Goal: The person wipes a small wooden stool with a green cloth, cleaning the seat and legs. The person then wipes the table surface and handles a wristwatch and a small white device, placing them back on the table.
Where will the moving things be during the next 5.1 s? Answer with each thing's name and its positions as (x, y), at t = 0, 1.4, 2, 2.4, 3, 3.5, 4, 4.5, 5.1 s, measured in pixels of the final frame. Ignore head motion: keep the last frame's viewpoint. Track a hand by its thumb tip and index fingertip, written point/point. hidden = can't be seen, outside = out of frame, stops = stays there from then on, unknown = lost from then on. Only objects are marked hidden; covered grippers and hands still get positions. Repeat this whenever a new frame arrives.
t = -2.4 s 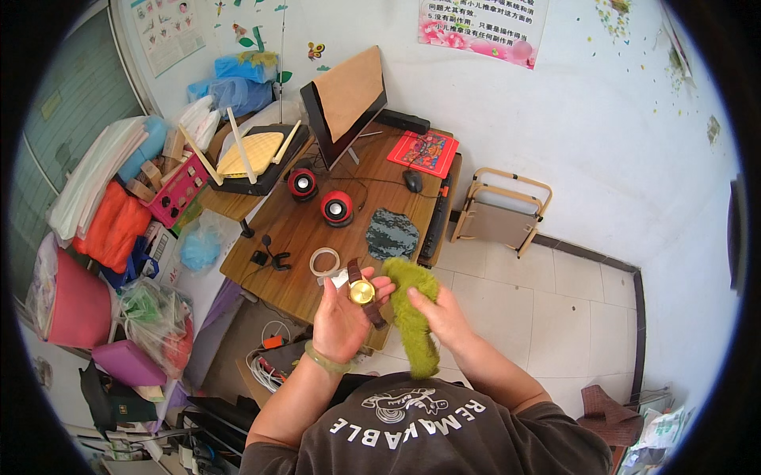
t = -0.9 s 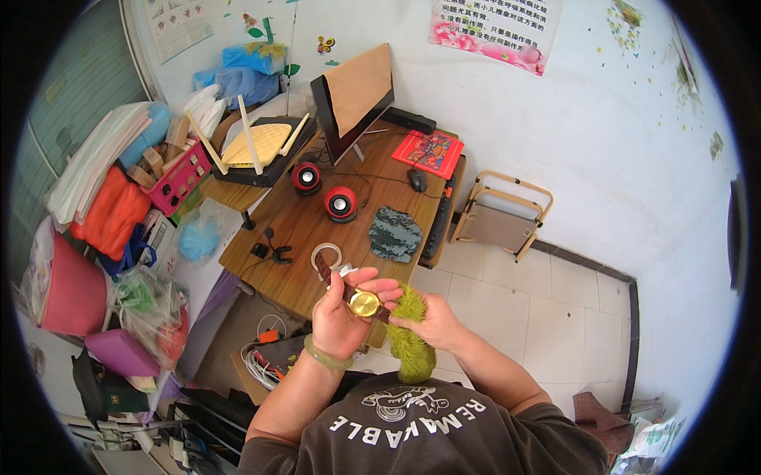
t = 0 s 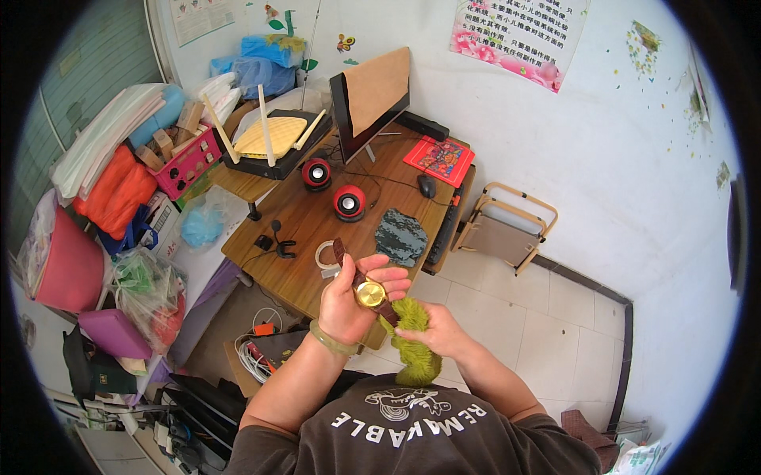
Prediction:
gold wristwatch with brown strap: (370, 293) (402, 310) (393, 293) (381, 279) (378, 276) (377, 273) (375, 274) (380, 280) (378, 281)
fluffy green cloth: (415, 341) (449, 302) (445, 276) (439, 300) (426, 306) (420, 310) (417, 313) (415, 314) (408, 317)
left hand: (341, 255)/(382, 258) (402, 338)/(410, 294) (403, 310)/(400, 287) (392, 296)/(389, 271) (389, 295)/(383, 268) (387, 292)/(380, 265) stops
right hand: (395, 334)/(392, 308) (440, 299)/(433, 272) (458, 240)/(453, 233) (442, 272)/(435, 261) (424, 282)/(418, 268) (418, 283)/(408, 272) (417, 283)/(406, 277) (416, 285)/(400, 280) (414, 289)/(398, 280)

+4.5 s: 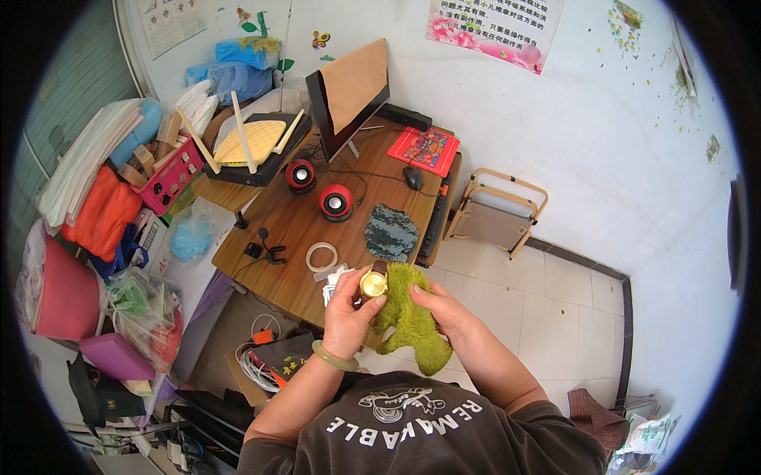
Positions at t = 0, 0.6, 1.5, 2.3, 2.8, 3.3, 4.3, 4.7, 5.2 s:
gold wristwatch with brown strap: (373, 284) (370, 285) (369, 283) (373, 284) (374, 281) (376, 280) (311, 280) (307, 284) (303, 272)
fluffy green cloth: (411, 315) (405, 318) (395, 329) (396, 328) (396, 325) (398, 324) (405, 320) (405, 329) (397, 329)
right hand: (410, 286)/(393, 281) (408, 290)/(391, 281) (387, 302)/(393, 286) (389, 297)/(394, 284) (391, 296)/(396, 284) (392, 293)/(397, 282) (410, 279)/(408, 283) (412, 289)/(408, 296) (404, 290)/(401, 296)

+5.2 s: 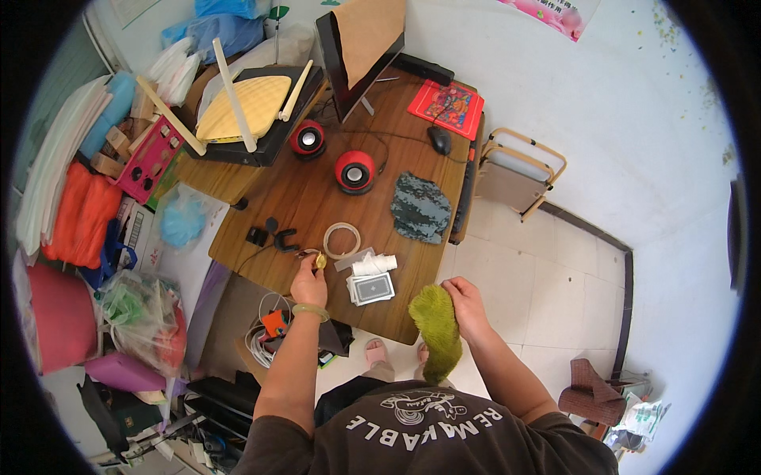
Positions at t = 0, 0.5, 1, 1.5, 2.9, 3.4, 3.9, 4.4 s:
fluffy green cloth: (436, 327) (442, 316) (469, 284) (491, 249) (494, 169) (472, 173) (417, 195) (404, 223)
camouflage cloth: (420, 208) (420, 208) (420, 208) (417, 210) (450, 248) (443, 251) (412, 250) (365, 212)
black pen: hidden hidden hidden hidden (446, 213) (413, 221) (373, 231) (343, 178)
left hand: (320, 269)/(313, 256) (323, 265)/(311, 248) (418, 252)/(410, 219) (407, 234)/(406, 224) (445, 236)/(431, 230) (433, 238)/(425, 234) (388, 233)/(378, 233) (362, 187)/(325, 166)
right hand: (443, 282)/(439, 289) (454, 273)/(448, 280) (479, 242)/(472, 248) (494, 216)/(488, 221) (505, 135)/(496, 134) (479, 139)/(473, 143) (405, 217)/(399, 187) (392, 253)/(378, 238)

